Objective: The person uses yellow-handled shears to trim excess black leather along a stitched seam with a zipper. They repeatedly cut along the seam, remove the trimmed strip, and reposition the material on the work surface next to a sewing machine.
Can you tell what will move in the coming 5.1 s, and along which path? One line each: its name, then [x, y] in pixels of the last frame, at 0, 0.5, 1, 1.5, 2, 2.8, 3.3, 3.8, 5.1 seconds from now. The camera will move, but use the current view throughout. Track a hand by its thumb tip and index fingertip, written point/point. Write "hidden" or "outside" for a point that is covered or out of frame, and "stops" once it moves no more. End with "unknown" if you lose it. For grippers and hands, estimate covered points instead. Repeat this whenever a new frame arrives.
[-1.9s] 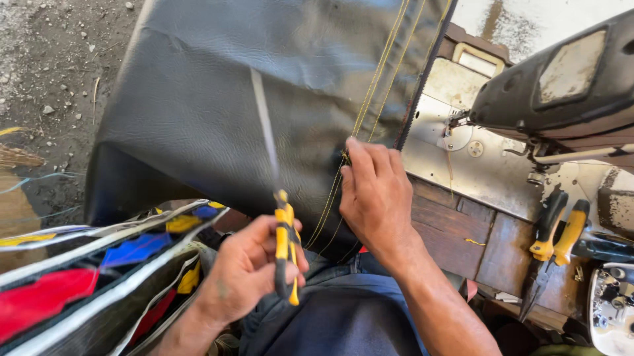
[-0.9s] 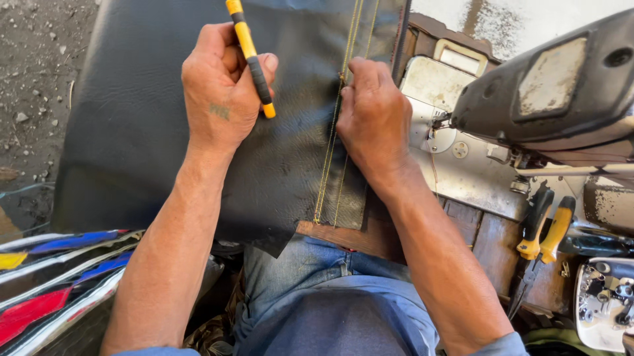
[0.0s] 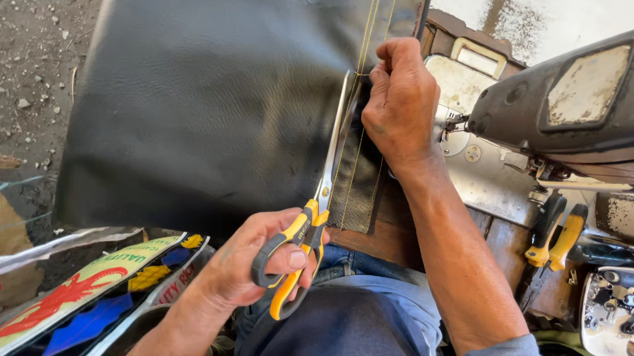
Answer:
yellow-handled shears: [323, 194] [333, 174] [282, 151] [303, 169] [312, 171] [270, 302] [261, 303] [285, 297] [314, 280]
black leather panel with stitched zipper seam: [233, 114] [231, 113] [231, 116] [230, 122] [236, 126] [242, 141] [247, 144] [249, 143] [268, 133]
left hand: [303, 253]/[328, 241] [321, 224]/[339, 218] [290, 215]/[306, 187] [308, 220]/[313, 212] [312, 227]/[318, 216] outside/[229, 307] outside/[225, 310] outside/[270, 311] [316, 345]/[311, 298]
right hand: [382, 70]/[382, 57] [382, 69]/[381, 61] [382, 78]/[374, 52] [385, 63]/[382, 72] [379, 83]/[366, 62] [358, 221]/[359, 222] [361, 220]/[363, 221] [365, 226]/[366, 223] [375, 228]/[370, 222]

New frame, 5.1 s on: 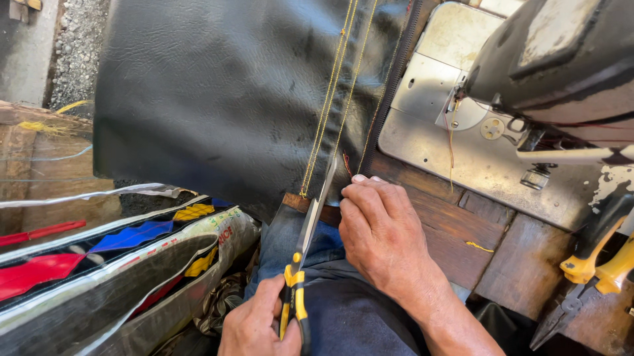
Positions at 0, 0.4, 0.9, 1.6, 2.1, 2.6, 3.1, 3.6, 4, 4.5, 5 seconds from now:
yellow-handled shears: [297, 258] [299, 247] [304, 221] [310, 204] [305, 201] [315, 179] [322, 147] [329, 117] [336, 92] [343, 66] [350, 38]
black leather panel with stitched zipper seam: [248, 104] [247, 104] [243, 101] [247, 95] [248, 91] [251, 89] [248, 84] [245, 82] [243, 80] [239, 83] [235, 81]
left hand: [288, 320]/[291, 274] [288, 311]/[294, 273] [290, 281]/[292, 243] [295, 267]/[301, 242] [296, 264]/[295, 241] [303, 239]/[302, 216] [314, 201]/[311, 187] [317, 180]/[313, 166] [330, 155]/[318, 141] [338, 127]/[323, 119] [349, 98]/[335, 88]
right hand: [345, 210]/[342, 204] [343, 217]/[340, 212] [338, 217]/[336, 216] [340, 219]/[333, 216] [327, 254]/[305, 212] [323, 254]/[309, 210] [315, 250]/[313, 216] [315, 251]/[311, 224] [313, 251]/[308, 220] [315, 250]/[303, 212] [314, 249]/[302, 211]

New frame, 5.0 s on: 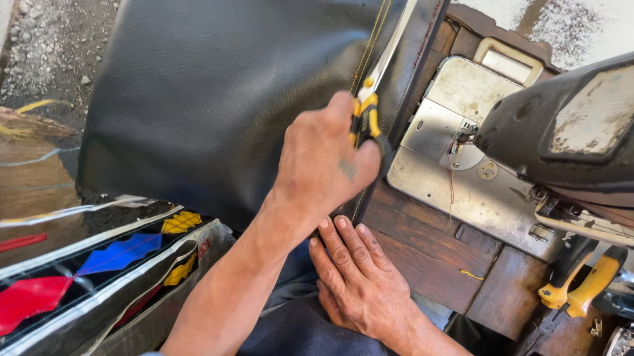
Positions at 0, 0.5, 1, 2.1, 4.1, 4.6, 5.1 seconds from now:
yellow-handled shears: [369, 84] [381, 51] [395, 27] [429, 23] [237, 311] [254, 318] [264, 322]
black leather panel with stitched zipper seam: [243, 107] [243, 109] [240, 105] [243, 105] [228, 131] [220, 139] [222, 144]
left hand: [363, 138]/[349, 127] [375, 103]/[362, 91] [388, 72]/[377, 58] [407, 32]/[399, 27] outside/[229, 346] outside/[248, 347] outside/[255, 350]
right hand: [320, 279]/[310, 242] [320, 278]/[310, 242] [320, 277]/[310, 241] [319, 277]/[310, 241] [331, 203]/[334, 179] [334, 211]/[331, 177] [322, 215]/[309, 197]

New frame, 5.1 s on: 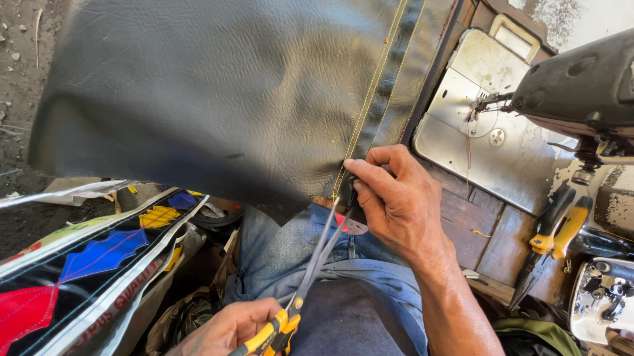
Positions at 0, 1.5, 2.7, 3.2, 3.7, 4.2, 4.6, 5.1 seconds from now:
yellow-handled shears: [297, 303] [317, 277] [334, 232] [349, 210] [365, 171] [397, 94] [419, 41] outside
black leather panel with stitched zipper seam: [248, 104] [244, 105] [254, 87] [260, 77] [259, 57] [261, 43] [261, 34] [266, 34]
long narrow black leather strip: hidden [353, 184] [365, 168] [382, 159] [399, 140] [425, 115] [443, 103] [458, 103]
left hand: [275, 354]/[288, 334] [299, 345]/[315, 313] [324, 300]/[324, 285] [342, 279]/[337, 263] [361, 232]/[356, 221] [392, 153]/[384, 144] [411, 94]/[399, 88] [439, 26]/[423, 28]
right hand: [362, 181]/[349, 162] [354, 201]/[359, 183] [367, 213]/[364, 213] [382, 223]/[383, 225] [400, 238]/[402, 244] [420, 253]/[426, 257] [437, 269]/[438, 269] [447, 286]/[448, 291]

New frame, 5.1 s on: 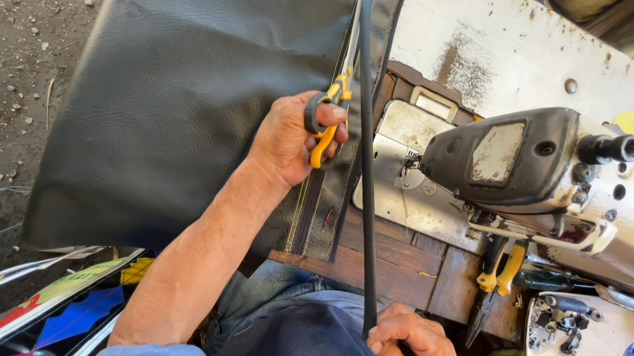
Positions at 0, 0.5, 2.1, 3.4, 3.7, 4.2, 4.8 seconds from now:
yellow-handled shears: [345, 81] [356, 44] [337, 30] [242, 287] [246, 270] [266, 239] [286, 215]
black leather panel with stitched zipper seam: [213, 124] [213, 123] [208, 121] [243, 128] [248, 127] [250, 120] [251, 121]
long narrow black leather strip: [368, 173] [380, 178] [386, 217] stops
left hand: [342, 116]/[335, 114] [358, 64]/[355, 64] [304, 21]/[315, 21] [239, 349]/[229, 311] [229, 324]/[211, 279] [238, 291]/[238, 246] [262, 263]/[257, 224]
right hand: [368, 334]/[371, 339] [380, 338]/[380, 351] [382, 315]/[383, 309] [290, 246]/[315, 214] [289, 249]/[310, 218] [293, 258]/[308, 231] [294, 256]/[307, 230]

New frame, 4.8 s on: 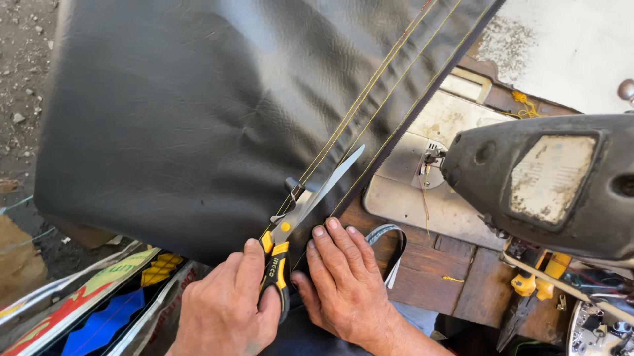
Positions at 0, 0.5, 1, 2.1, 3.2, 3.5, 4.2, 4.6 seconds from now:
yellow-handled shears: [285, 227] [297, 212] [315, 186] [350, 133] [403, 58] [418, 41] [441, 17] [452, 0]
black leather panel with stitched zipper seam: [238, 124] [237, 119] [234, 115] [231, 113] [228, 112] [227, 112] [233, 111] [235, 110]
left hand: [262, 281]/[253, 241] [271, 268]/[266, 224] [293, 242]/[287, 203] [324, 194]/[320, 174] [379, 116]/[380, 93] [396, 97]/[396, 77] [423, 77]/[422, 53] [439, 63]/[437, 37]

